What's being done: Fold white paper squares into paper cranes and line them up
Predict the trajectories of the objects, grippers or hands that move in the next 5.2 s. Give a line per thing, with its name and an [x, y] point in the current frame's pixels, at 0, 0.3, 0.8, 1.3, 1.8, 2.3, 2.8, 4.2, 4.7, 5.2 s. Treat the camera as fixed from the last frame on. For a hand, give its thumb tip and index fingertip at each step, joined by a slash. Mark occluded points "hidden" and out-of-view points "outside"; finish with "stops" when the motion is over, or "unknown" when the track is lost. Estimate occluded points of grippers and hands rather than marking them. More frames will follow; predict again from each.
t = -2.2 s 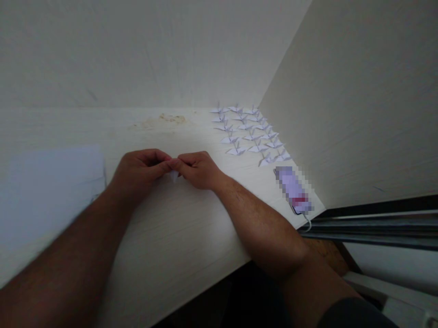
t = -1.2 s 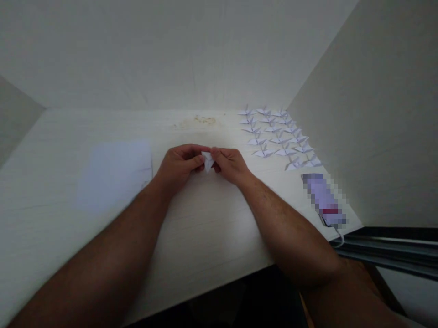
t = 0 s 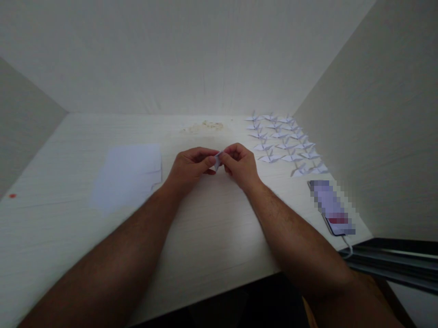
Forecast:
right hand: [218, 154]/[224, 156] [218, 157]/[225, 156] [218, 157]/[224, 157] [223, 159]/[219, 156] [216, 161]/[215, 161] [220, 158]/[222, 156] [215, 161]/[216, 158] [217, 159]/[219, 160] [218, 160]/[222, 162] [224, 152]/[226, 152]

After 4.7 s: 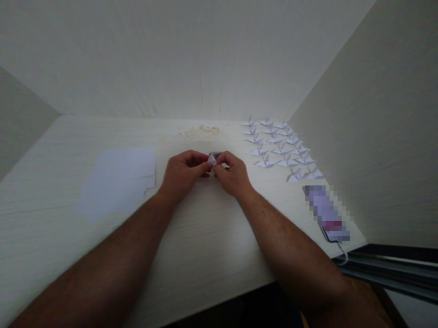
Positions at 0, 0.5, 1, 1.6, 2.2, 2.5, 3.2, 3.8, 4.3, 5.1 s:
partly folded white paper crane: [213, 159] [213, 159] [215, 161] [216, 165] [210, 161] [211, 161] [206, 158] [205, 159] [203, 164] [205, 167]
left hand: [215, 163]/[209, 161] [214, 163]/[209, 159] [216, 170]/[215, 157] [216, 165]/[216, 160] [209, 161]/[207, 152] [211, 162]/[209, 155] [204, 158]/[204, 149] [208, 160]/[208, 162] [208, 160]/[207, 156] [205, 162]/[204, 160]
right hand: [214, 165]/[218, 167] [220, 157]/[222, 157] [221, 160]/[216, 159] [221, 162]/[217, 162] [218, 161]/[217, 158] [220, 159]/[220, 158] [213, 160]/[214, 157] [211, 161]/[214, 158] [212, 163]/[210, 161] [208, 164]/[209, 163]

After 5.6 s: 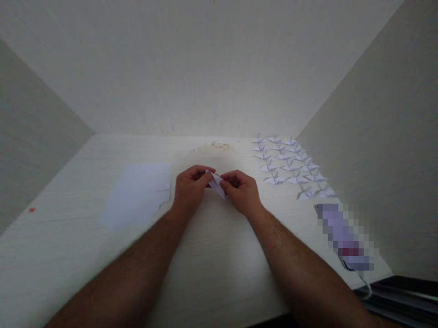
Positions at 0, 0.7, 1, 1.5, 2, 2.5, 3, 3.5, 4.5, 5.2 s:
partly folded white paper crane: [217, 184] [216, 184] [219, 184] [218, 182] [217, 184] [217, 187] [217, 186] [221, 188] [222, 190] [223, 176]
left hand: [213, 174]/[214, 172] [210, 171]/[214, 172] [222, 176]/[220, 176] [220, 176]/[220, 177] [220, 177]/[220, 177] [218, 174]/[217, 175] [215, 172]/[215, 173] [216, 176]/[216, 175] [219, 178]/[217, 179] [224, 179]/[222, 177]
right hand: [220, 183]/[220, 179] [219, 184]/[219, 180] [222, 181]/[222, 177] [223, 181]/[223, 178] [221, 181]/[221, 181] [221, 182]/[222, 185] [222, 182]/[222, 185] [227, 183]/[228, 186] [225, 183]/[227, 187] [225, 175]/[230, 177]

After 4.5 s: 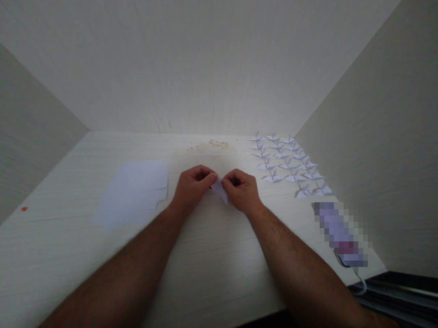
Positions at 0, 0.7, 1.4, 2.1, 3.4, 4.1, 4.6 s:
partly folded white paper crane: [220, 189] [221, 174] stops
left hand: [217, 176]/[215, 178] [222, 177]/[220, 175] [221, 175]/[224, 171] [219, 174]/[220, 174] [219, 177]/[216, 179] stops
right hand: [223, 181]/[225, 185] [223, 174]/[228, 175] [226, 176]/[228, 175] [230, 174]/[228, 171] [223, 176]/[226, 176] [224, 173]/[227, 174] [227, 172]/[229, 176]

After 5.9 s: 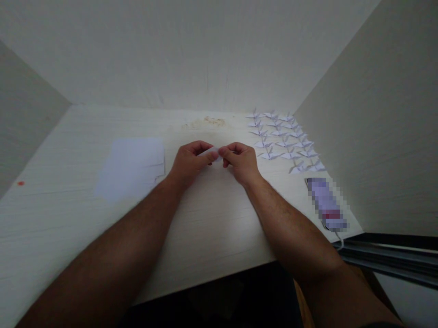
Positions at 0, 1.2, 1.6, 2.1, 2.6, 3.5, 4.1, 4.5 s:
partly folded white paper crane: [215, 152] [215, 151] [211, 147] [213, 147] [213, 143] [215, 148] [211, 143] [212, 145]
left hand: [218, 153]/[214, 154] [217, 155]/[213, 157] [214, 150]/[211, 155] [214, 151]/[211, 155] [213, 149]/[214, 146] [211, 148]/[207, 152] stops
right hand: [218, 148]/[222, 154] [224, 142]/[223, 152] [252, 163]/[259, 154] [279, 170]/[296, 162] [216, 143]/[218, 153] [215, 149]/[222, 152] [211, 152]/[215, 151] [218, 150]/[216, 149]

